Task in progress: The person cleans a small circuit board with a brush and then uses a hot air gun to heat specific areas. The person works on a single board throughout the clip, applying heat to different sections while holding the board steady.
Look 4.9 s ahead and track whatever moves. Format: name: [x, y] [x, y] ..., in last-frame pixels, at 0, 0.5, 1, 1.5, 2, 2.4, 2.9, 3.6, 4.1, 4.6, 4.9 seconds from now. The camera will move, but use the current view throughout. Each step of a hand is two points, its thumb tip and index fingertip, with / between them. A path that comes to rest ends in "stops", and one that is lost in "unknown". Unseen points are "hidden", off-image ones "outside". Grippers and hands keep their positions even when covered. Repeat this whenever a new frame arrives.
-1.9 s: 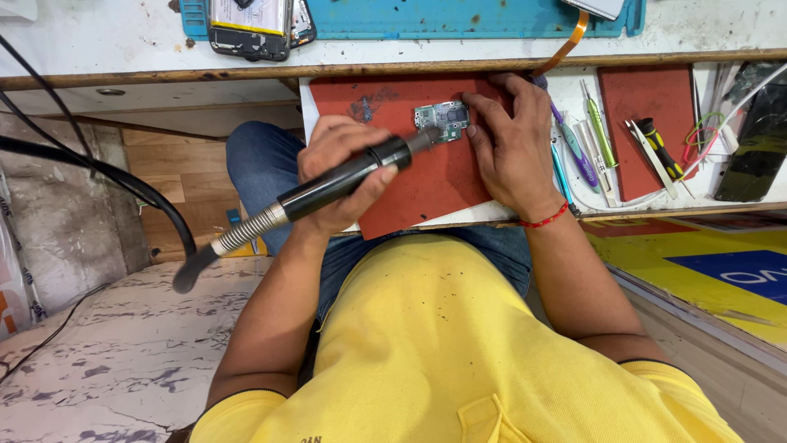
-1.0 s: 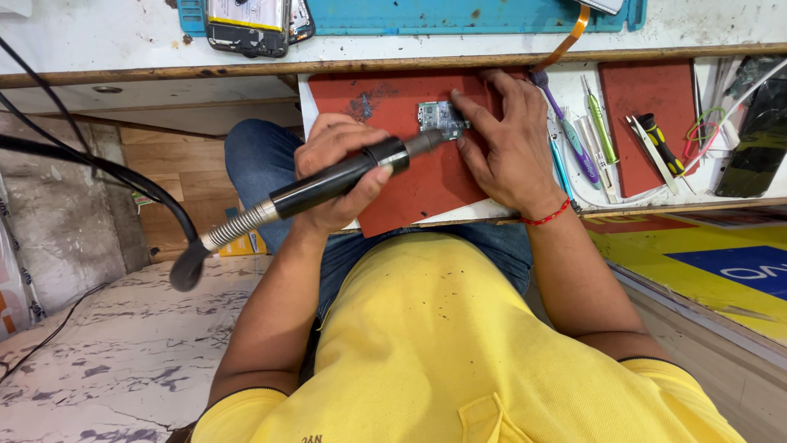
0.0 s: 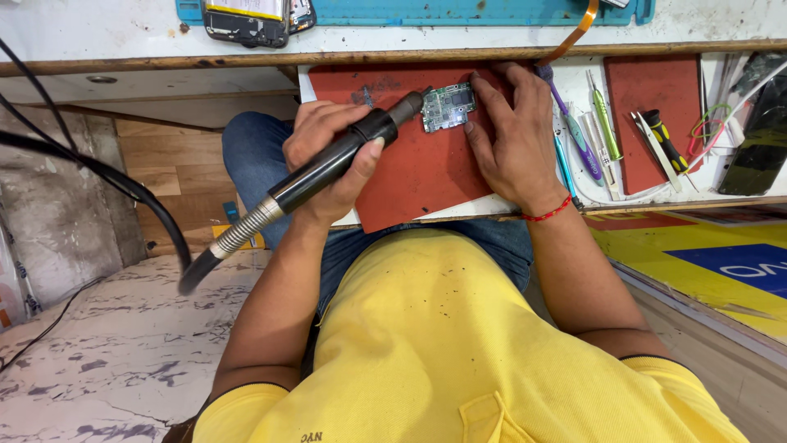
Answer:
black hot air gun: [320, 171] [305, 173] [301, 193] [303, 198] [311, 202] [302, 205] [314, 193] [307, 208] [307, 206] [322, 216] [315, 203]
small green circuit board: [448, 106] [434, 122] [420, 117] [422, 120] [421, 124] [416, 119] [421, 110] [418, 127] [417, 120] [417, 126] [417, 113]
left hand: [381, 147]/[365, 119] [369, 152]/[357, 127] [363, 165]/[349, 143] [376, 179]/[367, 157] [372, 197]/[366, 169] [370, 174]/[361, 151] [358, 163]/[348, 142] [356, 159]/[342, 142] [358, 182]/[343, 161] [379, 178]/[363, 155] [361, 170]/[344, 150]
right hand: [469, 125]/[477, 77] [458, 139]/[436, 100] [449, 135]/[426, 92] [452, 137]/[427, 95] [452, 130]/[430, 99] [443, 121]/[428, 91] [450, 116]/[435, 88] [446, 126]/[431, 98] [446, 120]/[432, 93] [446, 119]/[432, 93] [444, 113]/[429, 80]

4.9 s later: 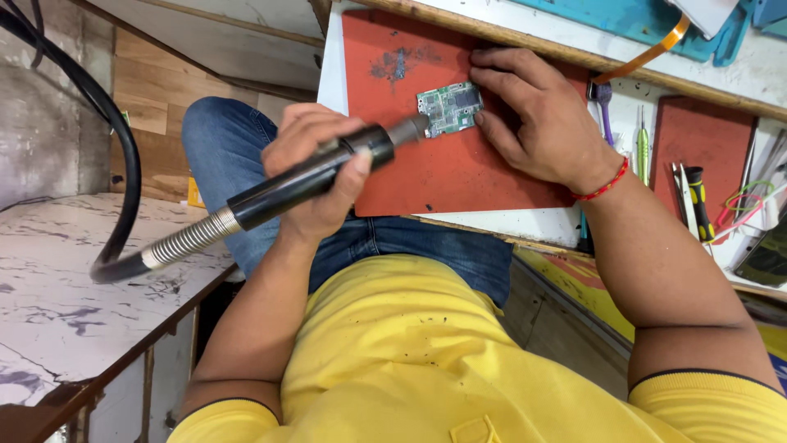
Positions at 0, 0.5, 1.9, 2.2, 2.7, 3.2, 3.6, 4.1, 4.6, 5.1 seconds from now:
black hot air gun: [295, 183] [301, 182] [315, 179] [310, 189] [300, 185] [310, 187] [314, 191] [313, 183] [314, 178] [318, 176]
small green circuit board: [449, 108] [446, 110] [442, 124] [453, 108] [458, 105] [455, 115] [453, 114] [447, 108] [443, 113] [443, 115]
left hand: [364, 157]/[350, 127] [379, 150]/[366, 118] [392, 158]/[375, 121] [392, 183]/[384, 142] [374, 156]/[360, 122] [389, 161]/[372, 124] [391, 183]/[382, 141] [394, 170]/[381, 126] [397, 164]/[381, 121] [401, 165]/[387, 118]
right hand: [481, 117]/[475, 72] [476, 119]/[471, 79] [474, 134]/[471, 94] [479, 132]/[476, 77] [479, 134]/[473, 78] [481, 139]/[468, 85] [480, 142]/[466, 89] [482, 124]/[469, 80] [475, 124]/[471, 88] [475, 125]/[471, 85]

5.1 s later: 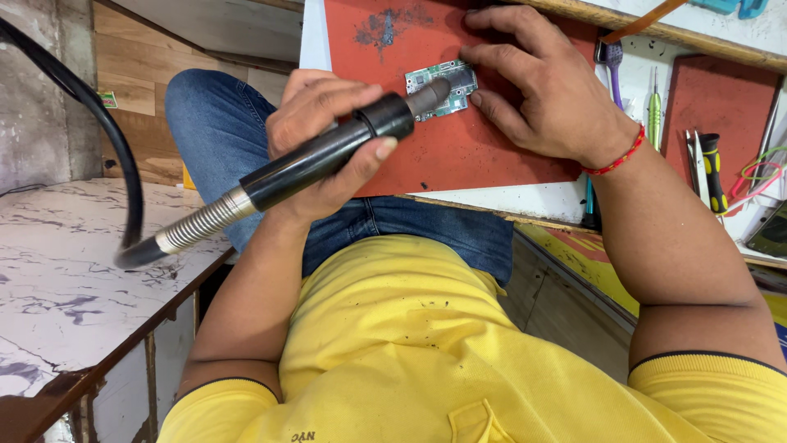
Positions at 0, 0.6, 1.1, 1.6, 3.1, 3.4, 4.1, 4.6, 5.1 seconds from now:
black hot air gun: [310, 161] [312, 157] [313, 167] [283, 165] [294, 174] [299, 175] [297, 178] [301, 176] [299, 171]
small green circuit board: [441, 89] [438, 90] [437, 86] [452, 85] [458, 78] [459, 75] [454, 76] stops
left hand: [398, 146]/[380, 95] [397, 135]/[374, 87] [400, 157]/[383, 107] [361, 135]/[348, 89] [388, 154]/[374, 106] [377, 155]/[361, 110] [382, 157]/[365, 110] [383, 159]/[364, 112] [382, 138]/[364, 96]
right hand: [476, 99]/[470, 54] [473, 101]/[467, 54] [473, 99]/[469, 58] [484, 98]/[477, 49] [482, 106]/[466, 43] [483, 101]/[468, 39] [482, 103]/[465, 40] [483, 104]/[465, 41] [480, 107]/[462, 50]

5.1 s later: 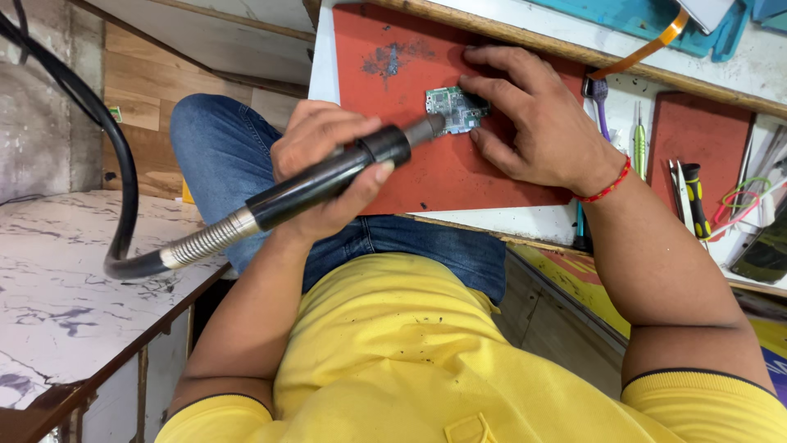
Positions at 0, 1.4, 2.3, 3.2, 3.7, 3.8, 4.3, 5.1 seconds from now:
black hot air gun: [311, 186] [321, 188] [321, 190] [323, 185] [306, 183] [291, 179] [294, 197] [295, 199]
left hand: [391, 159]/[376, 119] [400, 175]/[386, 128] [407, 183]/[390, 138] [404, 174]/[389, 132] [395, 173]/[381, 130] [368, 142]/[345, 107] [368, 174]/[354, 137] [369, 160]/[348, 122]
right hand: [481, 134]/[466, 82] [475, 124]/[471, 80] [475, 122]/[471, 79] [476, 122]/[472, 79] [480, 124]/[478, 81] [480, 128]/[481, 80] [478, 150]/[473, 91] [485, 142]/[470, 89]

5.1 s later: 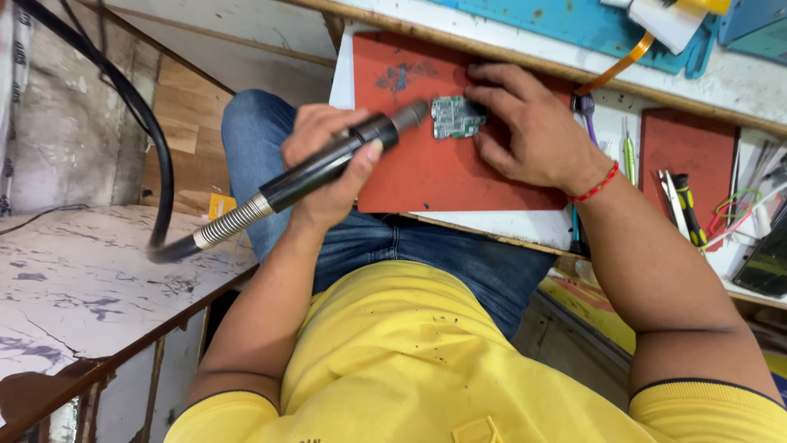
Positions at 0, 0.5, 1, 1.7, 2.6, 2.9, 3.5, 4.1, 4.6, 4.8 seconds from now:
black hot air gun: [315, 172] [327, 163] [327, 163] [331, 164] [327, 160] [330, 172] [318, 158] [321, 157] [326, 155] [325, 150]
small green circuit board: [459, 116] [461, 109] [453, 99] [442, 115] [449, 104] [446, 99] [446, 109] [451, 111] stops
left hand: [379, 140]/[362, 109] [387, 136]/[372, 107] [401, 159]/[390, 122] [394, 151]/[381, 112] [385, 131]/[366, 104] [398, 160]/[386, 129] [377, 129]/[360, 102] [390, 139]/[376, 108] [398, 146]/[385, 112] [395, 135]/[380, 102]
right hand: [482, 135]/[467, 88] [486, 130]/[469, 82] [476, 125]/[463, 76] [468, 123]/[462, 84] [475, 124]/[477, 89] [466, 127]/[473, 84] [457, 147]/[456, 83] [476, 145]/[460, 72] stops

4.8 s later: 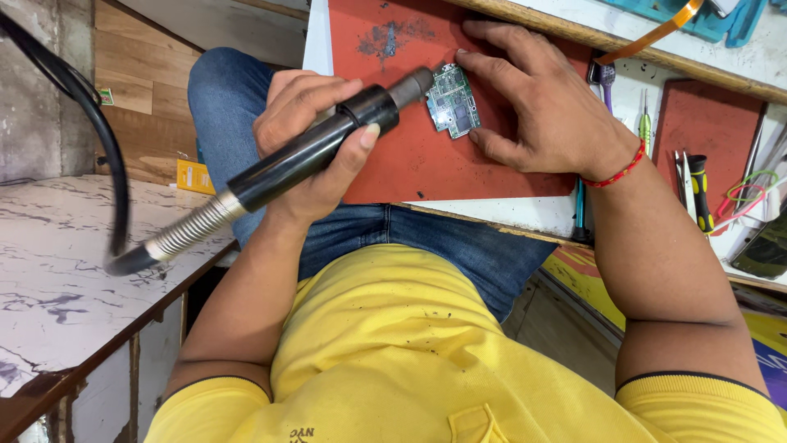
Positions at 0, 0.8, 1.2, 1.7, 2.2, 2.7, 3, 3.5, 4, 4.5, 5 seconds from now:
black hot air gun: [298, 158] [301, 169] [293, 154] [299, 158] [302, 166] [298, 170] [310, 178] [308, 180] [330, 192] [227, 18] outside
small green circuit board: [451, 101] [446, 97] [449, 100] [461, 84] [452, 87] [441, 95] [444, 93] [440, 94] [427, 106] stops
left hand: [384, 137]/[364, 93] [386, 152]/[370, 108] [369, 131]/[351, 91] [374, 128]/[353, 87] [386, 146]/[366, 101] [384, 153]/[370, 108] [379, 162]/[366, 119] [386, 149]/[368, 103] [415, 184]/[393, 132] [133, 54]/[162, 7] outside
right hand: [480, 140]/[461, 55] [478, 138]/[459, 53] [478, 140]/[460, 55] [476, 124]/[463, 47] [483, 107]/[470, 54] [476, 112]/[467, 61] [485, 103]/[473, 57] [475, 109]/[468, 58] [440, 157]/[430, 82] [532, 138]/[670, 44] [527, 213]/[584, 182]

